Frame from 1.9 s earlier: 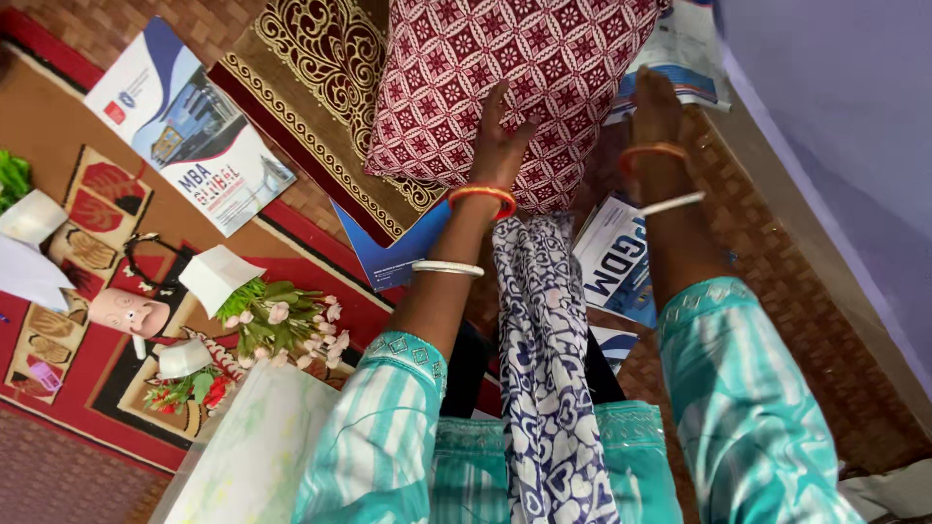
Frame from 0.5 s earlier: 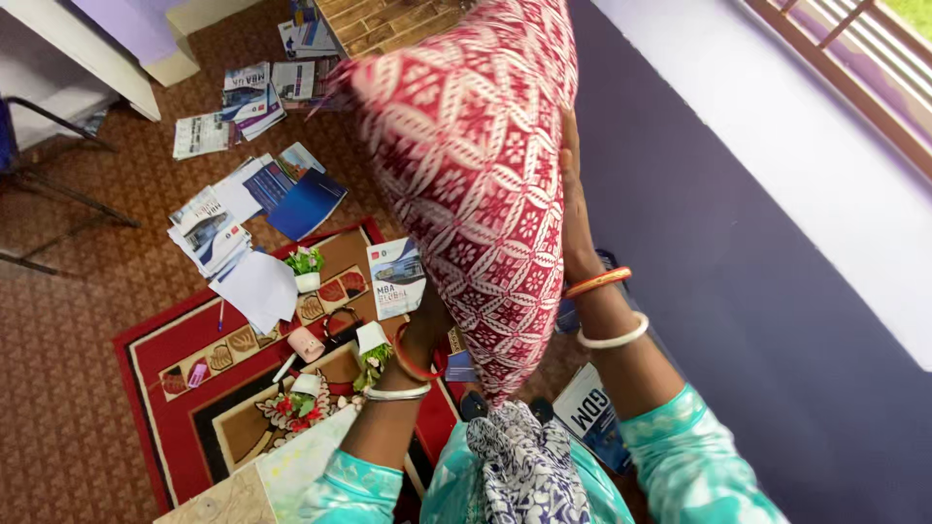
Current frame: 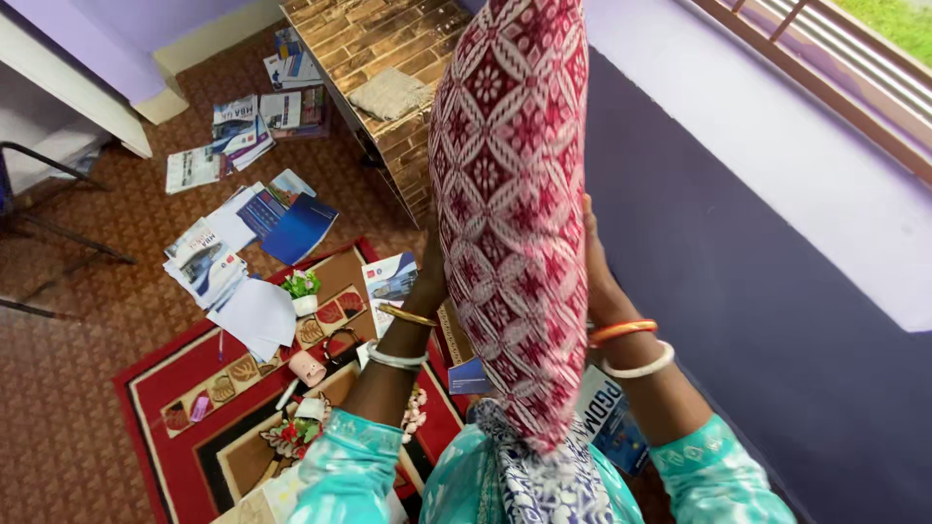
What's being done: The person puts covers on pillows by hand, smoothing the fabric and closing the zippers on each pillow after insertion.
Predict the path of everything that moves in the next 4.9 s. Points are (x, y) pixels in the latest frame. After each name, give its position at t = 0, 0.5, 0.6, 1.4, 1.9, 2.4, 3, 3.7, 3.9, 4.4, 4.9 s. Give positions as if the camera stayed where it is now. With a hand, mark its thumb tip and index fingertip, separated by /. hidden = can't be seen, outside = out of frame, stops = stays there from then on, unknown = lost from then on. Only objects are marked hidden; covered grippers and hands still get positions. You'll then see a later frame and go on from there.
red and white patterned pillow: (513, 204) (580, 205) (610, 251) (561, 180) (629, 169) (596, 177) (538, 237) (547, 226) (544, 271) (696, 437) outside
left hand: (431, 213)/(424, 183) (441, 169)/(412, 119) (418, 161)/(387, 110) (444, 217)/(455, 181) (455, 206)/(473, 160) (428, 223)/(440, 175) (460, 217)/(467, 185) (385, 170)/(398, 134) (486, 211)/(493, 182) (664, 394)/(700, 355) outside
right hand: (604, 196)/(574, 170) (670, 209)/(607, 171) (708, 193)/(634, 152) (672, 184)/(612, 145) (689, 185)/(640, 171) (748, 183)/(691, 152) (614, 211)/(572, 195) (750, 256)/(712, 212) (618, 266)/(600, 246) (657, 418)/(727, 399) outside

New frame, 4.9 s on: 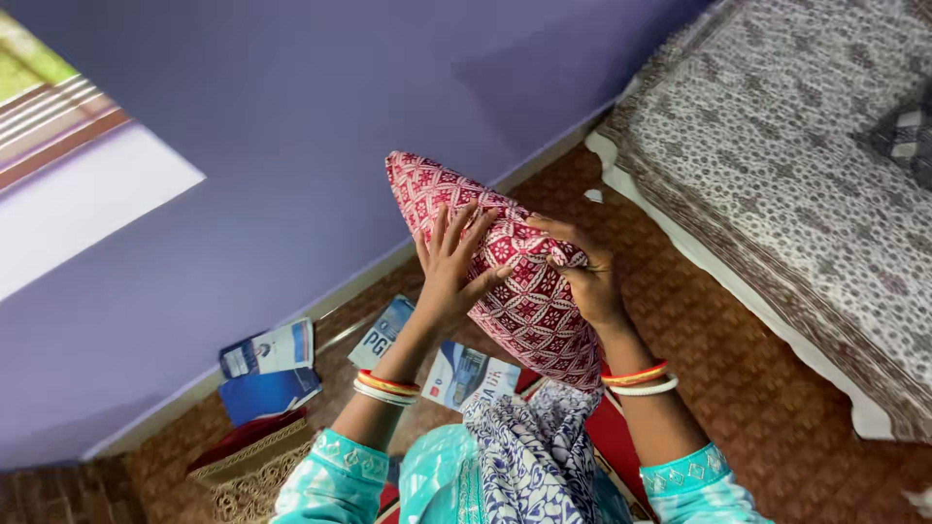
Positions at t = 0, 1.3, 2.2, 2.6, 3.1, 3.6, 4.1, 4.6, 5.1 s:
red and white patterned pillow: (502, 262) (915, 131) (859, 108) (844, 121) hidden hidden hidden hidden hidden
maroon and gold pillow cover: (259, 469) (259, 469) (259, 469) (259, 469) (259, 469) (259, 469) (259, 469) (259, 469) (316, 457)
left hand: (510, 273)/(492, 216) (785, 123)/(779, 120) (774, 160)/(754, 145) (720, 204)/(712, 192) (603, 392)/(588, 389) (485, 460)/(475, 454) outside outside (378, 501)/(370, 515)
right hand: (549, 261)/(538, 230) (920, 191)/outside (854, 149)/(862, 155) (751, 174)/(742, 162) (609, 294)/(594, 293) (438, 364)/(432, 371) (308, 500)/(312, 502) outside (358, 503)/(346, 512)

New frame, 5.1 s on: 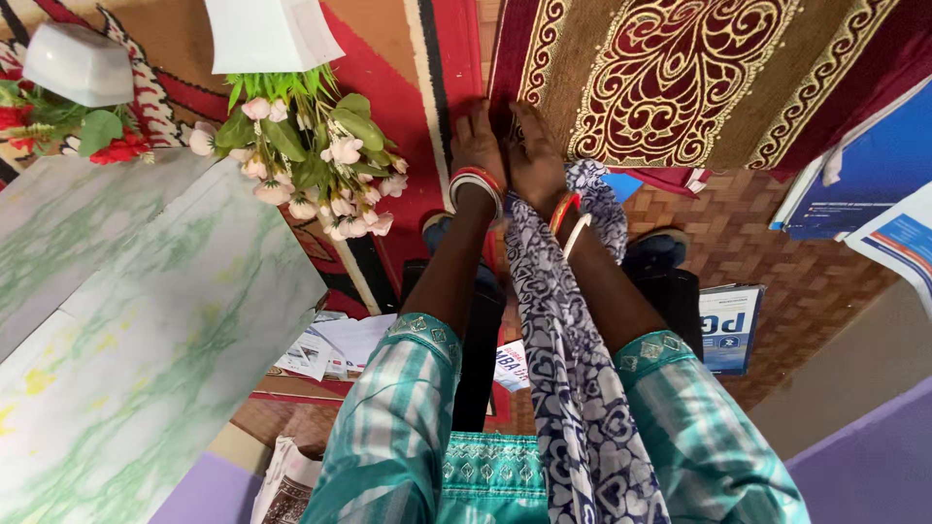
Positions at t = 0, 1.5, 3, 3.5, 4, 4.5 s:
maroon and gold pillow cover: (684, 73) hidden hidden hidden hidden outside

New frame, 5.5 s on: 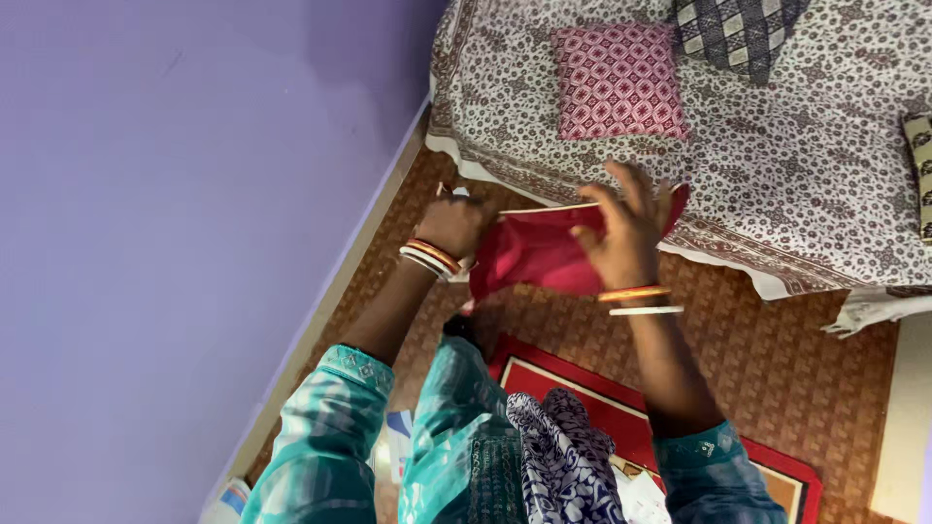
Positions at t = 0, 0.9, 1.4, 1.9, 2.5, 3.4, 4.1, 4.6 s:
maroon and gold pillow cover: (546, 247) (674, 138) (792, 107) (828, 69) (801, 90) (755, 143) (755, 158) (723, 172)
left hand: (485, 224)/(493, 207) (716, 74)/(738, 35) (776, 122)/(791, 86) (772, 71)/(773, 60) outside (741, 30)/(727, 35) (742, 107)/(745, 90) (615, 112)/(599, 83)
right hand: (568, 225)/(586, 197) (732, 90)/(733, 73) (907, 6)/(917, 0) outside outside (903, 144)/(918, 131) (837, 127)/(853, 118) (673, 131)/(675, 114)

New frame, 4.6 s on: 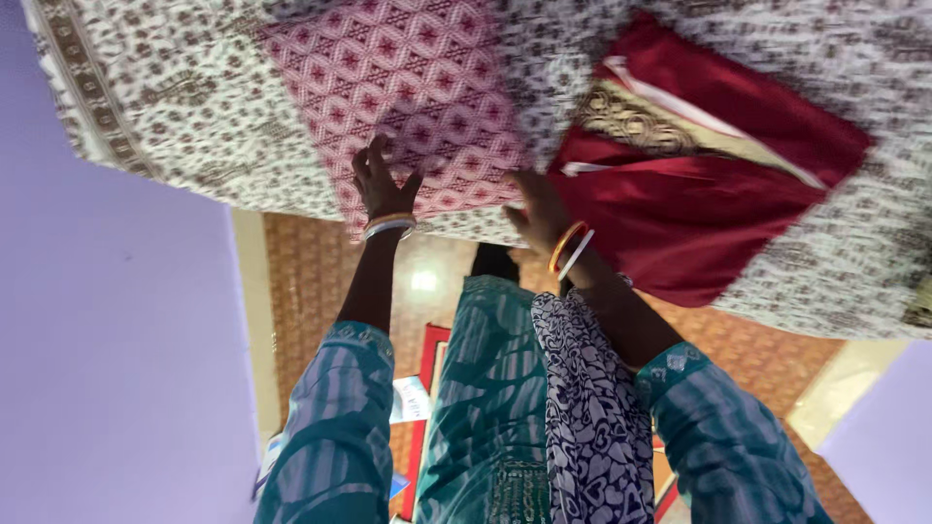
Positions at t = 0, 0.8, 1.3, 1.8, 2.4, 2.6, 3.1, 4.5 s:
red and white patterned pillow: (405, 102) (495, 77) (802, 87) (774, 87) (761, 108) (763, 102) (751, 110) (746, 131)
maroon and gold pillow cover: (699, 167) (699, 167) (699, 167) (699, 167) (699, 167) (699, 167) (667, 185) (644, 229)
left hand: (421, 175)/(380, 137) (408, 108)/(353, 37) (811, 111)/(888, 41) (650, 124)/(648, 76) (676, 99)/(667, 54) (639, 115)/(625, 92) (584, 169)/(586, 157) (663, 234)/(686, 214)
right hand: (506, 212)/(506, 181) (554, 151)/(590, 112) (723, 186)/(703, 175) (696, 148)/(723, 108) (682, 115)/(689, 108) (689, 130)/(703, 127) (735, 153)/(742, 154) (733, 234)/(800, 225)

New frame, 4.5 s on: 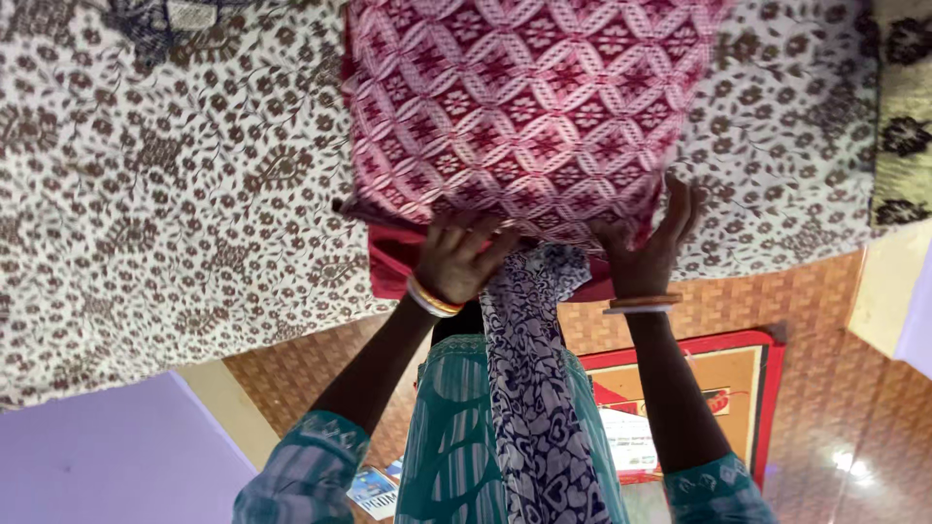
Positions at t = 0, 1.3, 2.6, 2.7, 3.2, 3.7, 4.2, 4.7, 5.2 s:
red and white patterned pillow: (521, 102) (541, 65) (538, 36) (542, 32) (528, 51) (509, 37) (511, 21) (505, 46) (531, 36)
maroon and gold pillow cover: (481, 262) (534, 249) (477, 222) (460, 216) (465, 236) (467, 226) (480, 220) (538, 250) (547, 223)
left hand: (511, 254)/(516, 225) (586, 158)/(637, 137) (381, 176)/(382, 159) (371, 164)/(370, 151) (363, 187)/(365, 170) (365, 136)/(356, 122) (625, 149)/(659, 116) (606, 194)/(617, 195) (546, 168)/(536, 156)
right hand: (587, 222)/(659, 178) (649, 228)/(653, 210) (443, 142)/(436, 106) (410, 108)/(404, 73) (450, 198)/(458, 178) (527, 212)/(548, 187) (656, 179)/(662, 159) (666, 192)/(680, 169) (644, 167)/(654, 142)

